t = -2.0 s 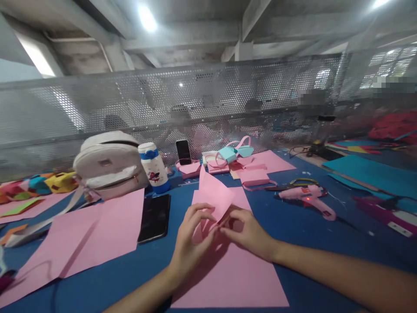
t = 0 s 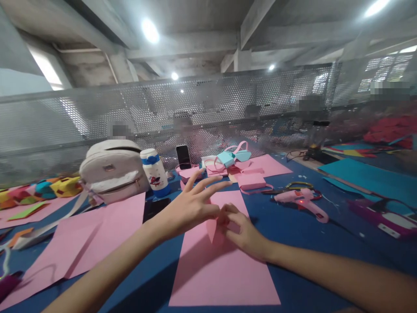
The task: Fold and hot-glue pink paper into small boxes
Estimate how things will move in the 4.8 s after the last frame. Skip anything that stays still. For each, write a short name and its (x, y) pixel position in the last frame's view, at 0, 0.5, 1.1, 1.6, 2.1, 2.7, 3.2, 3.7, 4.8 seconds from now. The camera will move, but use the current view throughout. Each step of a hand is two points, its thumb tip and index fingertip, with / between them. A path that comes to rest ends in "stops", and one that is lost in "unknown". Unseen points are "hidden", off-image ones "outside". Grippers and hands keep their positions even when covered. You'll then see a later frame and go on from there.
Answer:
partly folded pink paper box: (213, 217) (214, 216) (216, 200) (220, 197) (219, 195) (215, 194) (217, 195) (217, 196) (219, 198)
left hand: (216, 211)/(217, 217) (220, 209)/(221, 215) (222, 230)/(215, 204) (213, 217)/(194, 195) (214, 216)/(196, 195) (215, 217)/(196, 196) (216, 219)/(197, 195) (216, 218)/(197, 196) (218, 221)/(199, 196)
right hand: (219, 227)/(220, 232) (223, 226)/(222, 227) (220, 212)/(221, 213) (222, 211)/(224, 213) (221, 212)/(224, 215) (225, 211)/(224, 208) (225, 210)/(225, 211) (225, 209)/(225, 211) (224, 214)/(224, 215)

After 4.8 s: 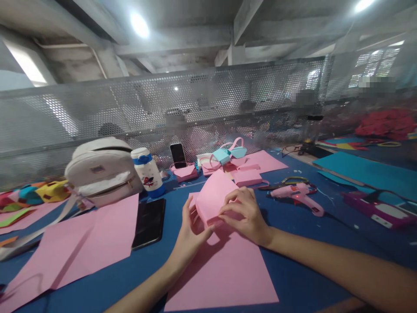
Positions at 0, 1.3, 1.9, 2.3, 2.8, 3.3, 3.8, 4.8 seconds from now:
partly folded pink paper box: (214, 197) (216, 198) (216, 200) (217, 198) (217, 200) (212, 196) (212, 198) (206, 193)
left hand: (214, 221)/(194, 196) (218, 225)/(200, 197) (219, 227)/(202, 197) (219, 228)/(202, 197) (220, 228)/(203, 198) (212, 219)/(195, 197) (215, 222)/(196, 197) (203, 209)/(189, 199)
right hand: (219, 213)/(220, 215) (217, 220)/(218, 220) (216, 222)/(217, 225) (215, 226)/(216, 225) (218, 223)/(217, 226) (222, 209)/(220, 210) (223, 209)/(222, 214) (222, 205)/(223, 212)

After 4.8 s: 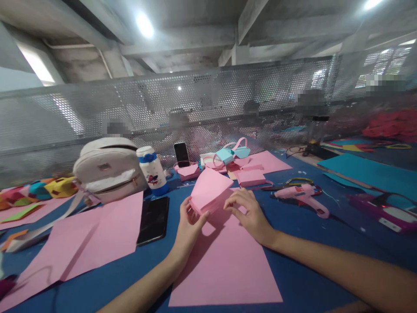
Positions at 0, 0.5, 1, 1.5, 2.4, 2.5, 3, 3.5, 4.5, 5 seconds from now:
partly folded pink paper box: (210, 191) (209, 191) (209, 187) (208, 190) (206, 192) (207, 190) (204, 200) (204, 200) (205, 194) (205, 194)
left hand: (207, 208)/(193, 197) (207, 208)/(192, 197) (204, 208)/(192, 197) (208, 210)/(193, 197) (210, 213)/(193, 196) (211, 214)/(194, 196) (201, 204)/(191, 195) (203, 205)/(192, 194) (205, 208)/(188, 194) (198, 203)/(185, 195)
right hand: (226, 203)/(227, 210) (206, 256)/(215, 267) (190, 231)/(188, 232) (207, 204)/(211, 205) (207, 208)/(209, 210) (206, 210)/(209, 212) (207, 205)/(211, 209) (207, 206)/(211, 210) (210, 201)/(214, 205) (213, 195)/(215, 199)

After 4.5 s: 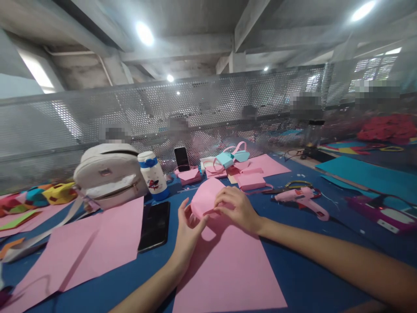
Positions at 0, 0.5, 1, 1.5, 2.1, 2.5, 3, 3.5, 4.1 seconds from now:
left hand: (208, 212)/(190, 199) (201, 208)/(187, 199) (190, 204)/(188, 200) (195, 206)/(193, 199) (199, 208)/(200, 198) (198, 209)/(201, 199) (199, 210)/(200, 198) (200, 209)/(203, 201) (201, 208)/(206, 205)
right hand: (213, 206)/(216, 209) (216, 199)/(217, 203) (215, 204)/(211, 201) (213, 204)/(214, 207) stops

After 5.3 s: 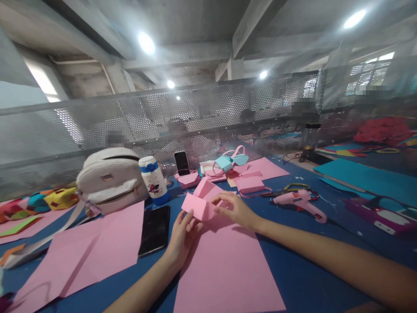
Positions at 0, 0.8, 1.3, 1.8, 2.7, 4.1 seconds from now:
partly folded pink paper box: (203, 199) (208, 209) (207, 207) (208, 207) (205, 206) (207, 199)
left hand: (196, 211)/(192, 209) (206, 214)/(193, 199) (199, 212)/(192, 199) (202, 212)/(194, 200) (201, 212)/(189, 199) (210, 219)/(183, 195)
right hand: (212, 207)/(211, 207) (213, 206)/(213, 208) (211, 218)/(209, 211) (213, 216)/(209, 216) (212, 215)/(209, 204) (207, 214)/(208, 213)

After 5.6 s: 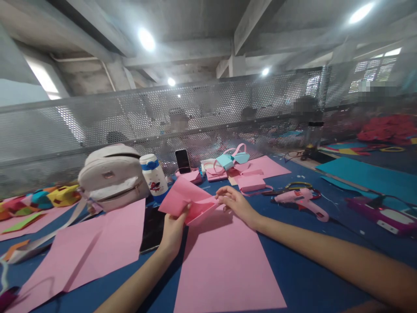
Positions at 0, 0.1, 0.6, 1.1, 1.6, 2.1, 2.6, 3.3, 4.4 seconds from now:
partly folded pink paper box: (188, 202) (188, 202) (189, 203) (197, 201) (192, 205) (192, 207) (197, 230) (210, 219) (213, 219)
left hand: (192, 203)/(190, 200) (190, 203)/(189, 201) (194, 203)/(193, 204) (201, 210)/(198, 206) (197, 207)/(194, 207) (198, 211)/(191, 204) (196, 221)/(199, 210) (208, 228)/(212, 214) (205, 233)/(216, 221)
right hand: (217, 198)/(218, 194) (216, 200)/(215, 197) (216, 208)/(204, 203) (220, 228)/(207, 220) (213, 206)/(216, 200) (216, 200)/(209, 199) (223, 215)/(217, 221) (226, 216)/(219, 221) (222, 217)/(221, 214)

